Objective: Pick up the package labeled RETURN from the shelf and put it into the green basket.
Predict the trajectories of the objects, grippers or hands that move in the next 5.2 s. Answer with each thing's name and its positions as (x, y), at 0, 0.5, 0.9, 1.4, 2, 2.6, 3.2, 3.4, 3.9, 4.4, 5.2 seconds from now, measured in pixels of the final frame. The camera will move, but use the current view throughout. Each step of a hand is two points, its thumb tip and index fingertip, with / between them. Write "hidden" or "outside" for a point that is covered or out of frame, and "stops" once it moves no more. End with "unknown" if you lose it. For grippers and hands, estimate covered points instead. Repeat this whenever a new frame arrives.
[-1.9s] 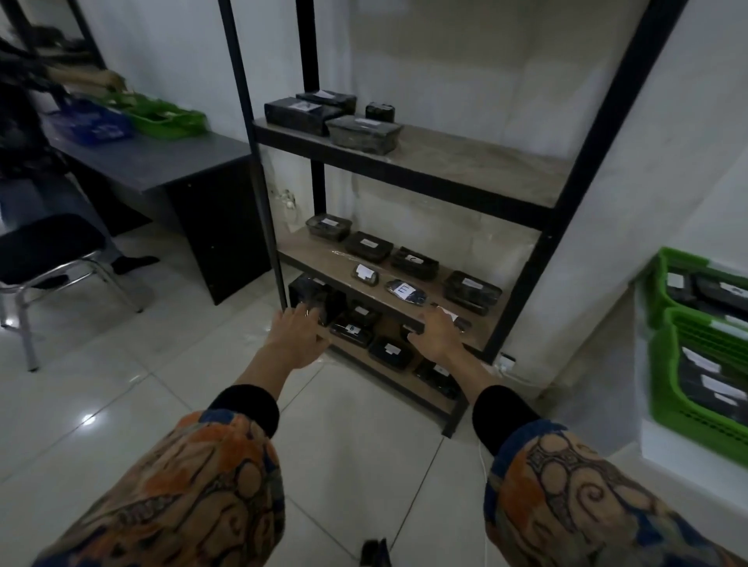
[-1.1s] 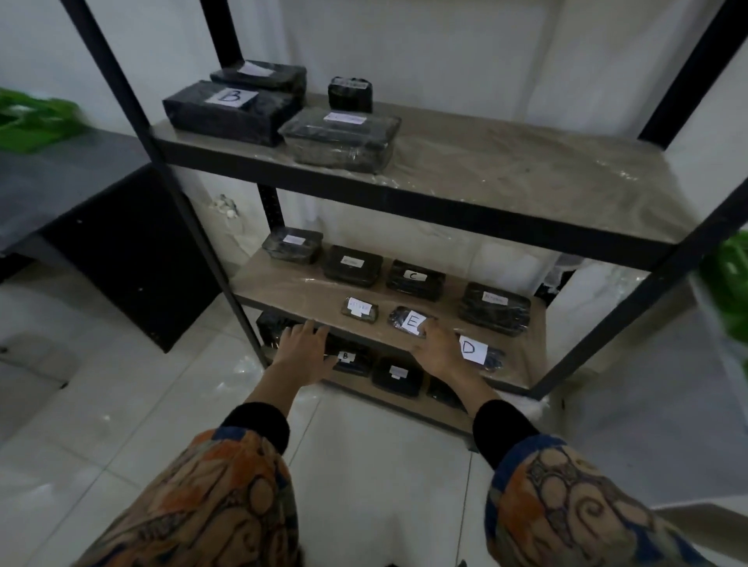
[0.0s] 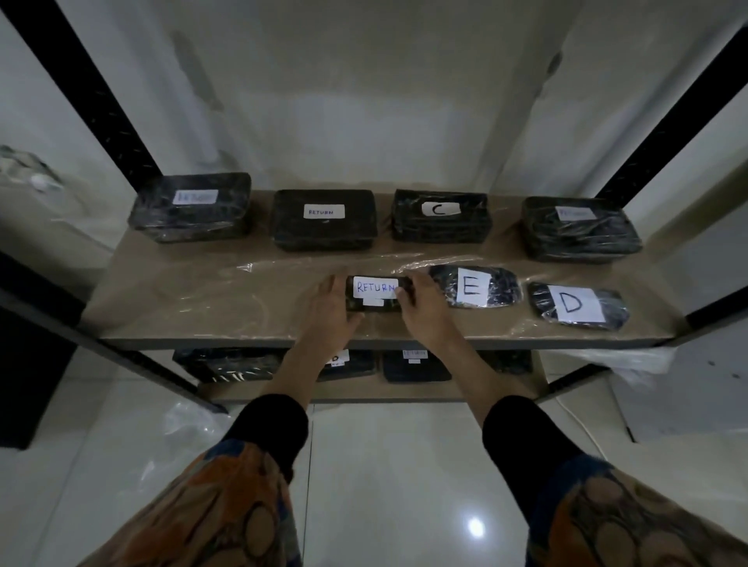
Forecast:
small dark wrapped package labeled RETURN: (376, 292) (382, 290) (473, 304) outside outside outside outside outside outside outside outside
left hand: (361, 314)/(343, 263) (364, 315)/(347, 261) (403, 371)/(381, 278) outside outside outside outside outside outside outside outside
right hand: (399, 287)/(401, 278) (406, 282)/(403, 284) (521, 295)/(514, 299) outside outside outside outside outside outside outside outside

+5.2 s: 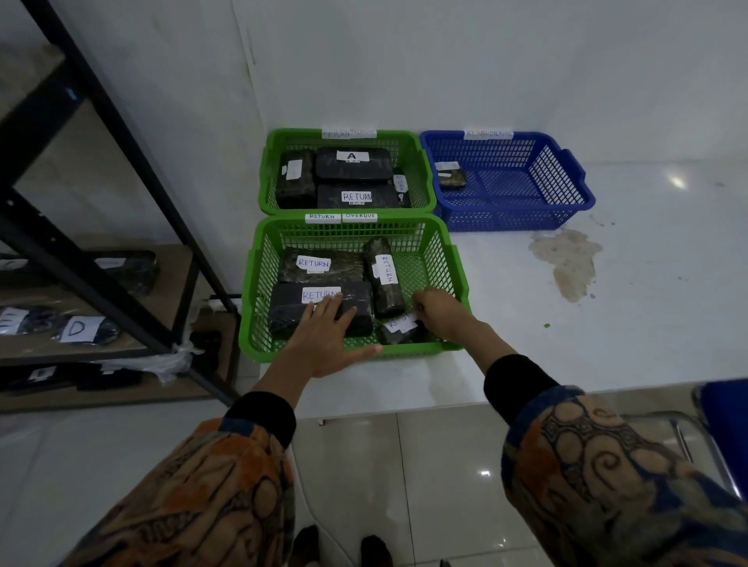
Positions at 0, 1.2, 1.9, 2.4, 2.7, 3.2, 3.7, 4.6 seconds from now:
small dark wrapped package labeled RETURN: (402, 329) (425, 265) (412, 265) (415, 264) (416, 264) (418, 265) (416, 262) (409, 263)
left hand: (382, 349)/(356, 303) (379, 319)/(353, 285) (388, 305)/(378, 264) (386, 304)/(377, 264) (387, 304)/(375, 264) (378, 304)/(364, 266) (375, 312)/(359, 271) (387, 310)/(380, 272)
right hand: (419, 309)/(419, 305) (423, 270)/(437, 264) (413, 279)/(425, 287) (420, 282)/(423, 287) (422, 279)/(425, 287) (416, 280)/(431, 281) (422, 280)/(426, 277) (410, 283)/(418, 268)

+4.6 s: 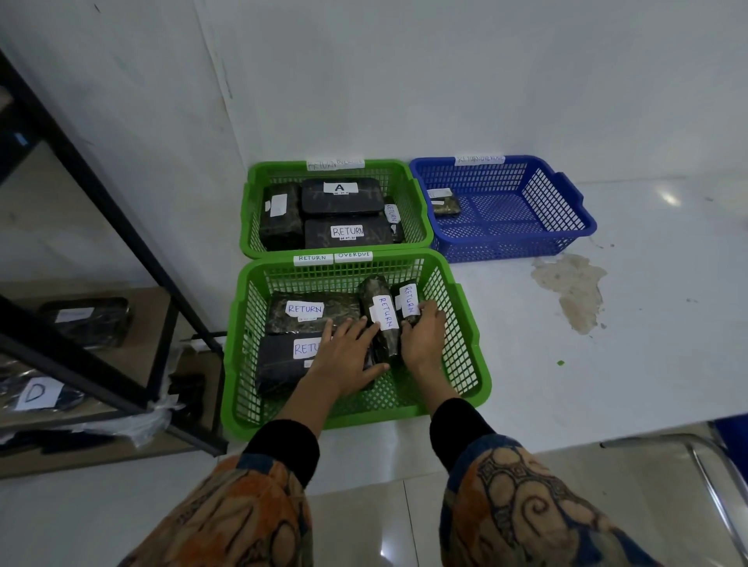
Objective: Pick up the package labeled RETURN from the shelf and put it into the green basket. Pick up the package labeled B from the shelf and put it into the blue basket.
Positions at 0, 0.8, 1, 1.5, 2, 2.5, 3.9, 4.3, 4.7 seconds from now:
left hand: (389, 360)/(378, 316) (382, 359)/(368, 313) (373, 361)/(358, 314) (287, 404)/(268, 347) outside outside outside outside outside
right hand: (411, 325)/(419, 308) (410, 319)/(425, 311) (407, 323)/(425, 312) (356, 366)/(369, 331) outside/(54, 559) outside outside outside (28, 451)/(39, 411)

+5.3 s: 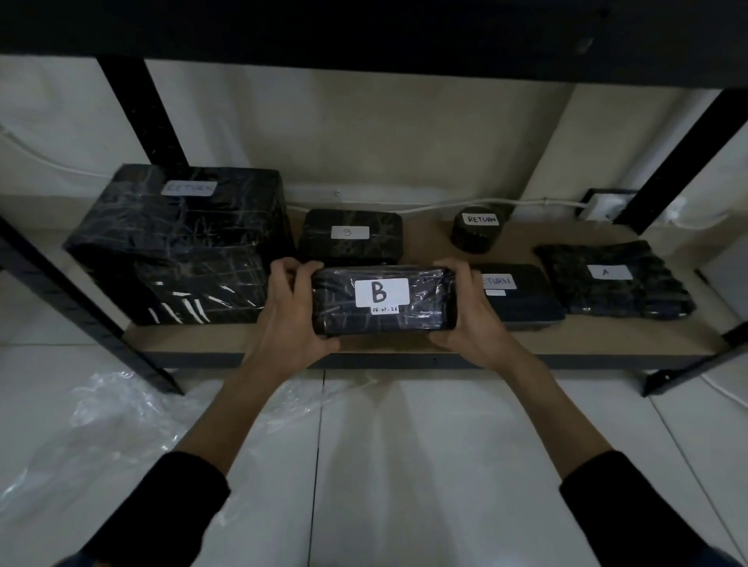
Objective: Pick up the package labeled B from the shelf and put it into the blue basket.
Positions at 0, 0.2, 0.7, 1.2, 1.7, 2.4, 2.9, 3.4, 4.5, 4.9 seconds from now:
long black wrapped package labeled B: (383, 299) (389, 305) (497, 167) hidden hidden hidden hidden outside outside outside
left hand: (341, 341)/(315, 265) (336, 350)/(314, 265) (359, 281)/(241, 7) unknown
right hand: (423, 338)/(433, 267) (419, 343)/(444, 269) (651, 198)/(674, 104) unknown

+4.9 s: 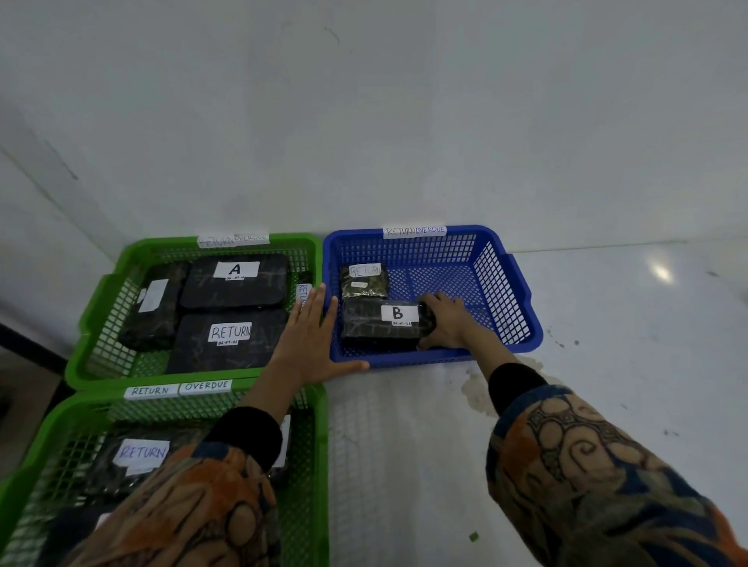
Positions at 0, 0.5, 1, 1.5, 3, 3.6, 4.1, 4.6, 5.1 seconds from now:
long black wrapped package labeled B: (388, 320) (424, 295) (420, 295) (420, 295) (370, 304) (361, 304) stops
small square olive wrapped packet: (365, 281) (365, 281) (362, 281) (360, 282) (462, 293) (460, 290) (409, 282) (402, 278) (403, 281)
left hand: (371, 363)/(335, 291) (371, 364)/(334, 292) (364, 352)/(331, 284) (361, 355)/(330, 282) (364, 357)/(329, 282) (362, 357)/(330, 281) (363, 356)/(329, 282) (363, 358)/(330, 282) (333, 360)/(303, 305)
right hand: (415, 348)/(420, 301) (409, 312)/(459, 306) (371, 304)/(379, 265) (365, 302)/(371, 260) (363, 307)/(390, 293) (437, 305)/(489, 292) (415, 308)/(426, 271) (405, 301)/(411, 264) (393, 306)/(405, 281)

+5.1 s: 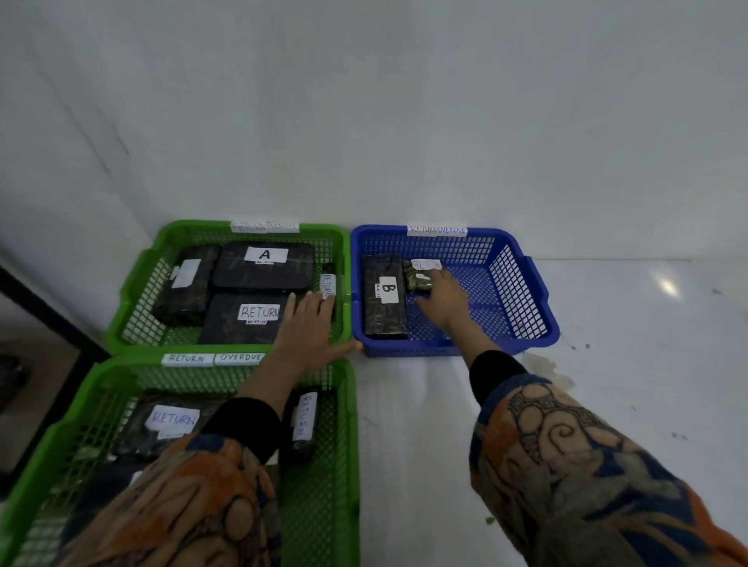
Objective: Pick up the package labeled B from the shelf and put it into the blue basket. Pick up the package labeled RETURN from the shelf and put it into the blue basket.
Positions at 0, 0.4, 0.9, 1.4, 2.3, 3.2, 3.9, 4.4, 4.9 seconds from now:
left hand: (362, 341)/(333, 289) (180, 426)/(163, 379) outside outside outside outside outside outside outside
right hand: (416, 298)/(428, 276) (315, 357)/(328, 326) outside outside outside outside outside/(23, 479) outside outside

